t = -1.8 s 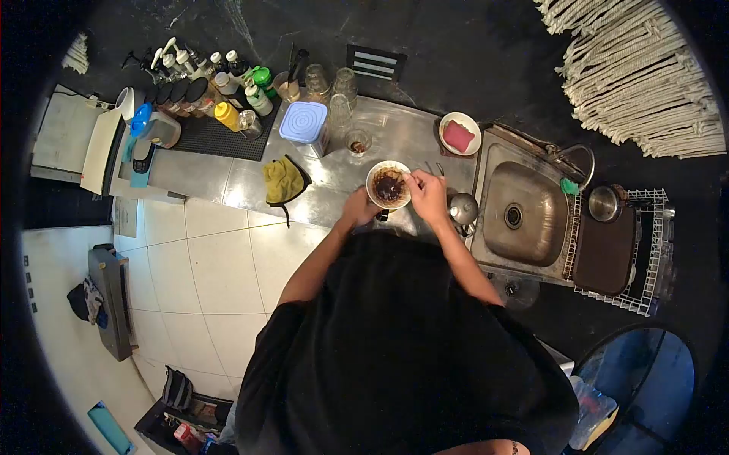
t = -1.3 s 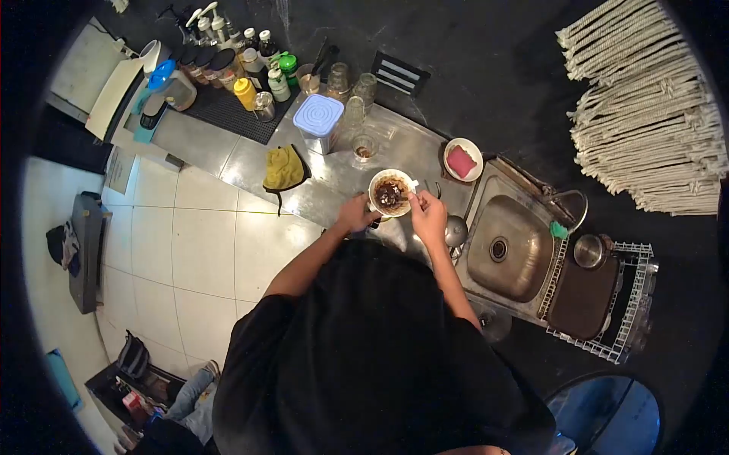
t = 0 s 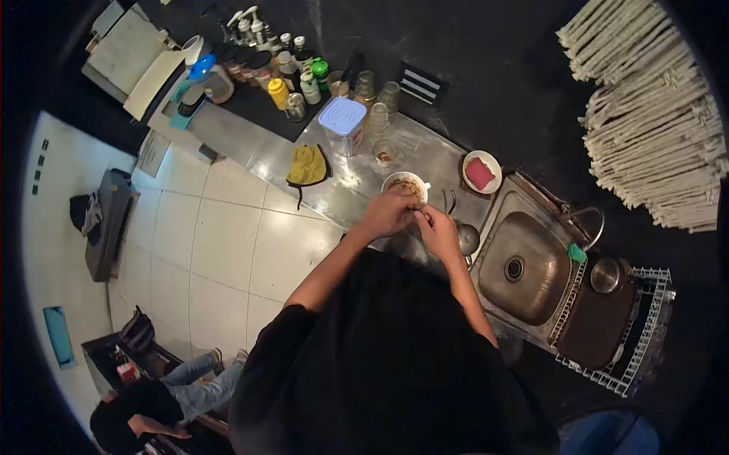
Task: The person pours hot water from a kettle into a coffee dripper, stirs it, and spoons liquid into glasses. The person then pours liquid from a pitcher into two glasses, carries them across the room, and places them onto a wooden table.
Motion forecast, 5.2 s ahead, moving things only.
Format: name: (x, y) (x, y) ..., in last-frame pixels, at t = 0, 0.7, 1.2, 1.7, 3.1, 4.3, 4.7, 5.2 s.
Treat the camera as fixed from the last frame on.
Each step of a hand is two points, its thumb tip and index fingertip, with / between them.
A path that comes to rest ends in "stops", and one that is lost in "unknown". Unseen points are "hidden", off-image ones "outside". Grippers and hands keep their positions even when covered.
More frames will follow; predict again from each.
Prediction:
metal gooseneck kettle: (466, 239) (460, 241) (460, 240) (472, 222) (446, 201) (456, 192) stops
small metal spoon: (417, 206) hidden hidden hidden hidden (390, 179) stops
left hand: (413, 213)/(416, 205) (378, 183)/(373, 185) (382, 187)/(375, 187) (382, 187)/(379, 188) (384, 184)/(380, 188) (386, 209)/(383, 191) (393, 209)/(387, 188) (392, 212)/(392, 193)
right hand: (417, 214)/(423, 216) (471, 266)/(468, 266) (471, 249)/(467, 261) (484, 234)/(495, 245) (455, 213)/(474, 218) (463, 205)/(480, 206) stops

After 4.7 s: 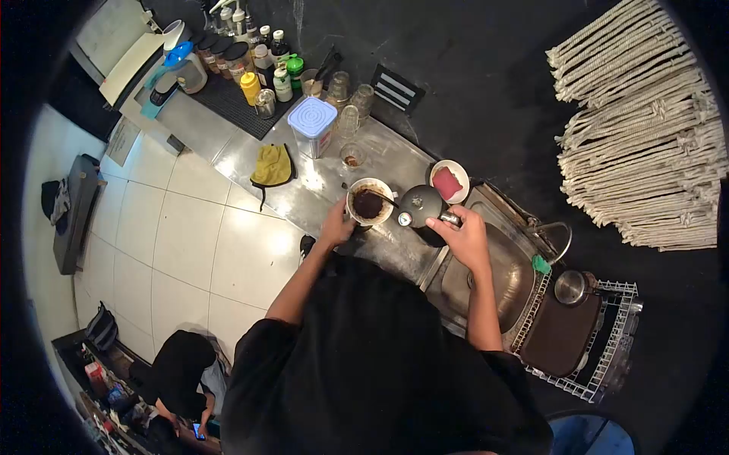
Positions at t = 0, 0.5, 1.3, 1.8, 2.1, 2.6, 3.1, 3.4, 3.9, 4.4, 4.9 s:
metal gooseneck kettle: (421, 207) (418, 206) (423, 227) (431, 226) (429, 235) (415, 260) (412, 249) stops
left hand: (357, 216)/(351, 193) (356, 218)/(356, 199) (359, 216)/(358, 197) (355, 215)/(356, 204) (355, 218)/(356, 204) (356, 214)/(361, 199) (354, 213)/(364, 195) (357, 213)/(369, 196) (362, 221)/(382, 211) (362, 219)/(380, 211) (354, 221)/(372, 214)
right hand: (429, 221)/(445, 226) (427, 219)/(445, 225) (431, 240)/(448, 245) (435, 242)/(447, 253) (441, 248)/(449, 266) (439, 276)/(428, 284) (428, 270)/(412, 284) (421, 268)/(402, 279) (414, 268)/(397, 278) (416, 270)/(397, 280) (419, 272)/(422, 283)

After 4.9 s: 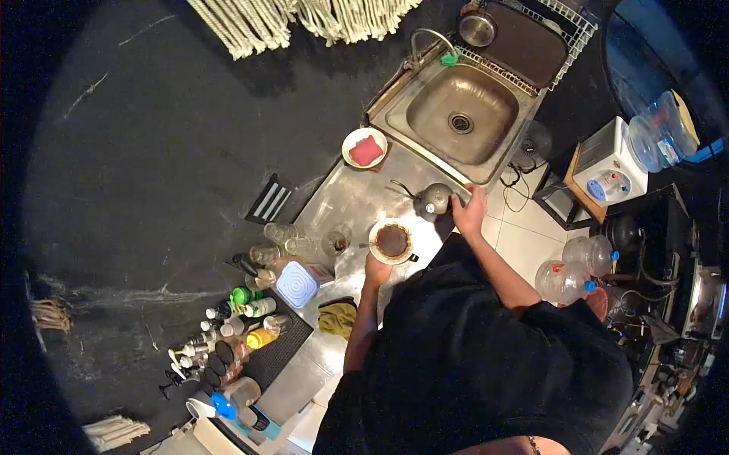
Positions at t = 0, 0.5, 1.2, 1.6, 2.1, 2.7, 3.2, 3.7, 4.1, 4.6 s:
small metal spoon: (364, 245) (376, 243) (392, 240) (408, 232) (409, 231) (406, 235) (396, 227) (386, 234) hidden hidden
right hand: (454, 193)/(465, 191) (376, 258)/(365, 248) (391, 239)/(395, 232) (409, 229)/(419, 230) (416, 223)/(422, 232) (415, 224)/(421, 235) (392, 221)/(400, 220) (377, 226)/(385, 225) (372, 245)/(381, 239) (374, 251)/(384, 243)

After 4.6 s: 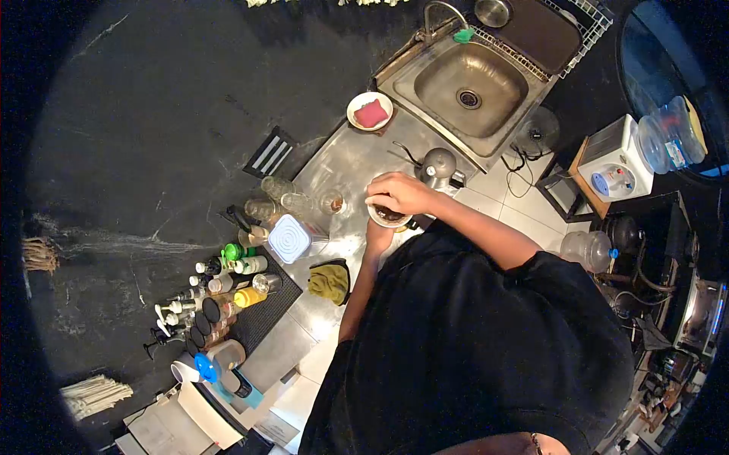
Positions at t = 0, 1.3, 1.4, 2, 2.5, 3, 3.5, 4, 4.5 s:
small metal spoon: hidden (403, 188) (403, 189) (405, 191) (405, 192) (405, 202) (400, 203) (395, 204) (389, 204)
left hand: (400, 213)/(389, 193) (399, 213)/(395, 200) (399, 212)/(394, 199) (400, 213)/(394, 198) (402, 213)/(390, 194) (404, 218)/(392, 199) (396, 220)/(393, 209) (401, 211)/(388, 197) (401, 215)/(385, 204)
right hand: (369, 203)/(380, 197) (412, 181)/(419, 181) (411, 183)/(418, 183) (414, 184)/(419, 183) (416, 185)/(422, 183) (412, 199)/(420, 199) (398, 205)/(404, 201) (401, 203)/(404, 200) (396, 201)/(398, 197)

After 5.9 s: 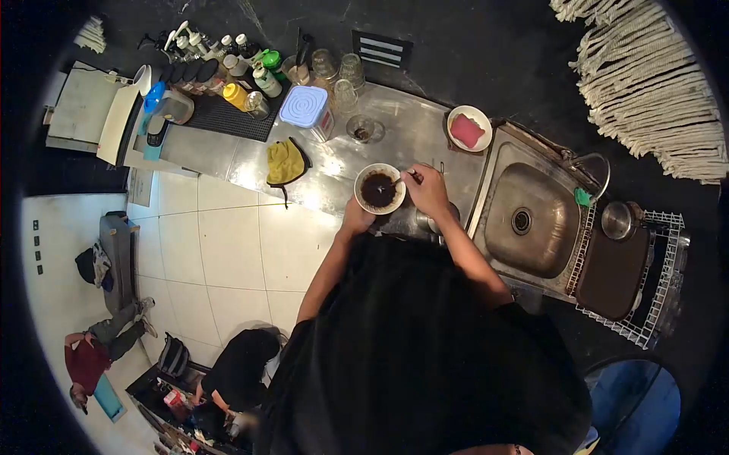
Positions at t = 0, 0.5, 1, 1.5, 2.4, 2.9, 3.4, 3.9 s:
small metal spoon: (392, 183) (388, 181) (390, 186) (395, 183) (383, 182) (380, 176) (373, 180) (365, 183)
right hand: (404, 171)/(411, 174) (393, 173)/(401, 170) (399, 170)/(407, 170) (401, 174)/(408, 179) (385, 163)/(398, 168) (373, 164)/(385, 166) (364, 164)/(375, 163) (364, 173)/(371, 170)

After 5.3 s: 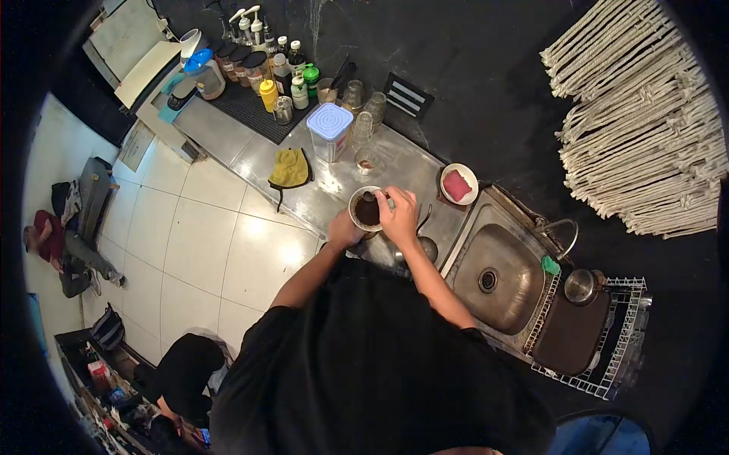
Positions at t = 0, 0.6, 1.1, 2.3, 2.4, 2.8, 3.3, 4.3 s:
small metal spoon: (376, 198) (373, 197) (381, 204) (384, 207) (379, 207) (382, 207) (392, 223) (391, 223)
left hand: (376, 227)/(359, 210) (373, 225)/(359, 207) (370, 223)/(358, 209) (370, 224)/(360, 210) (370, 224)/(361, 206) (368, 224)/(366, 202) (367, 229)/(378, 209) (366, 229)/(380, 215)
right hand: (379, 193)/(384, 195) (378, 194)/(382, 195) (384, 200)/(388, 202) (388, 201)/(394, 205) (385, 202)/(392, 207) (387, 203)/(392, 213) (397, 228)/(395, 236) (399, 227)/(394, 235)

